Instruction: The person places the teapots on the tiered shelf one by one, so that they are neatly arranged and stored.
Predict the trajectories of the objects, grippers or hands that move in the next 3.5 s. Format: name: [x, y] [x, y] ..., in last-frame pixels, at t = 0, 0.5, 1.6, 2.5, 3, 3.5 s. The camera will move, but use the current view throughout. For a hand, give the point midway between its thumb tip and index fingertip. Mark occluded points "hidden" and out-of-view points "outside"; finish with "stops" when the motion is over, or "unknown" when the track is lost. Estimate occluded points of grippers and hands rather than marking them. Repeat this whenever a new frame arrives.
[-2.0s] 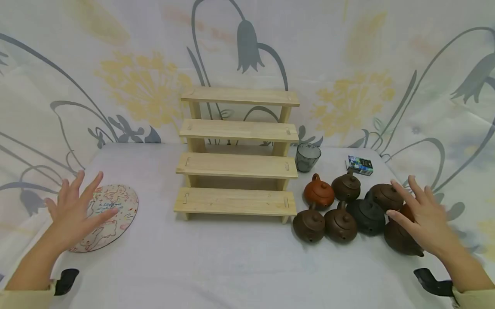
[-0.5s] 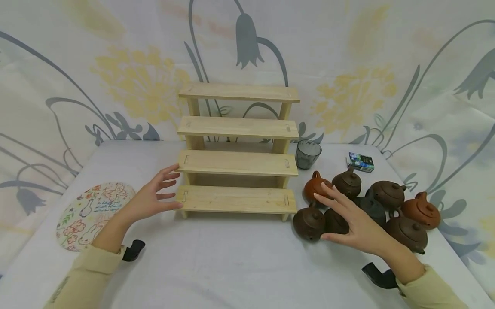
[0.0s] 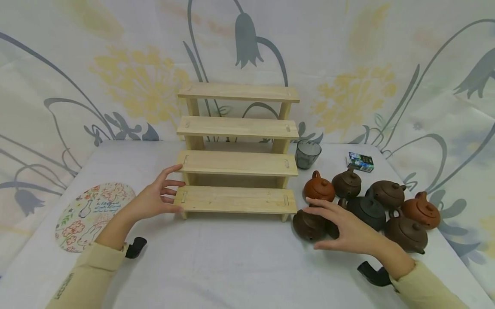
tall dark brown teapot: [308, 223] [308, 224] [311, 216] [282, 167] [256, 138] [228, 106]
right hand: [309, 227] [308, 226] [308, 217] [283, 168] [256, 137] [228, 105]

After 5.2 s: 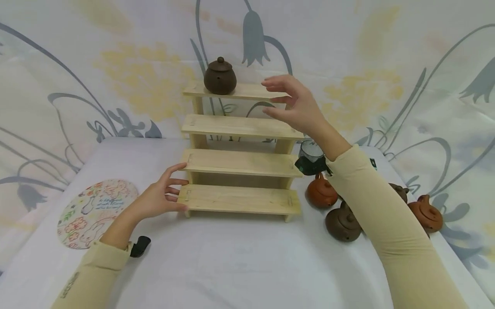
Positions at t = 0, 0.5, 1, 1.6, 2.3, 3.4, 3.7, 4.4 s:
round dark brown teapot: [343, 224] [343, 224] [343, 224] [343, 224] [344, 224] [332, 228] [330, 230] [322, 203]
right hand: [266, 98] [297, 131] [314, 166] [333, 198] [338, 222] [328, 233] [325, 232] [319, 208]

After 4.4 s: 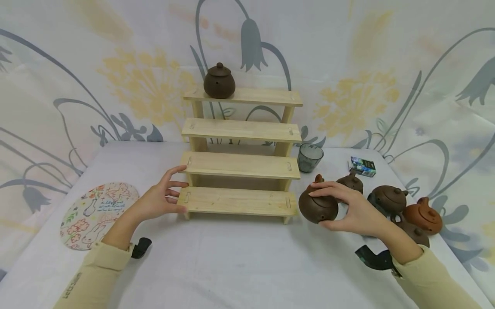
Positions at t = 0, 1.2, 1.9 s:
round dark brown teapot: [318, 204] [285, 122] [269, 92]
right hand: [316, 209] [285, 127] [270, 93]

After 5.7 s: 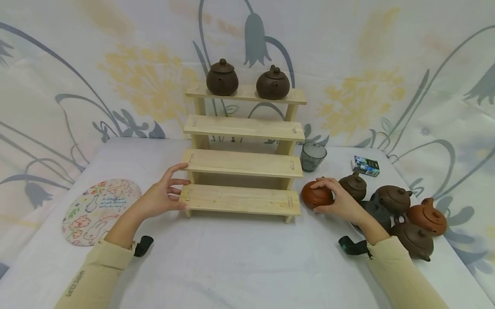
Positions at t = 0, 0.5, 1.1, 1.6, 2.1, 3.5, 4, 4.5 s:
small red clay teapot: [317, 195] [316, 195] [326, 174] [307, 153] [274, 135] [219, 118] stops
right hand: [313, 198] [314, 197] [324, 176] [306, 155] [272, 138] [223, 121] [249, 127] [283, 134]

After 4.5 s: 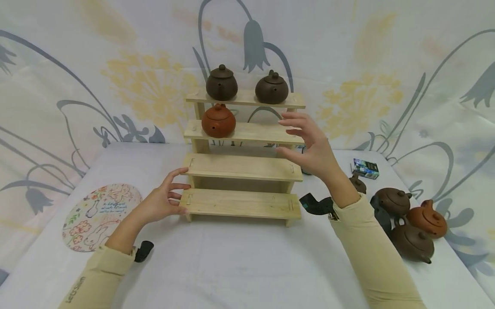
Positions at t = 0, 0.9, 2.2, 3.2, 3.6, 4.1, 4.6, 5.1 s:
black clay teapot: [381, 219] [381, 219] [370, 220] [347, 222] [336, 221] [331, 205] [322, 178] [294, 151]
right hand: [282, 138] [324, 171] [361, 207] [346, 221] [331, 223] [327, 206] [319, 181] [293, 154]

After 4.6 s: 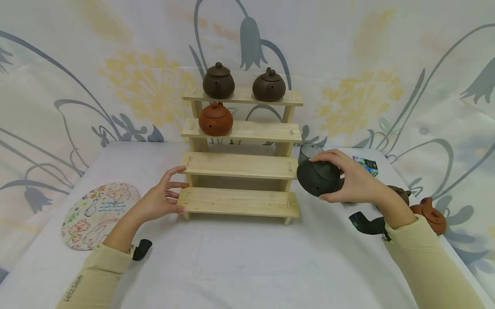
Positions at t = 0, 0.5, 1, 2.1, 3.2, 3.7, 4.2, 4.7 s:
black clay teapot: [319, 176] [291, 149] [270, 133] [269, 127] stops
right hand: [317, 179] [290, 152] [269, 135] [304, 142] [345, 179] [350, 182] [345, 186] [342, 187]

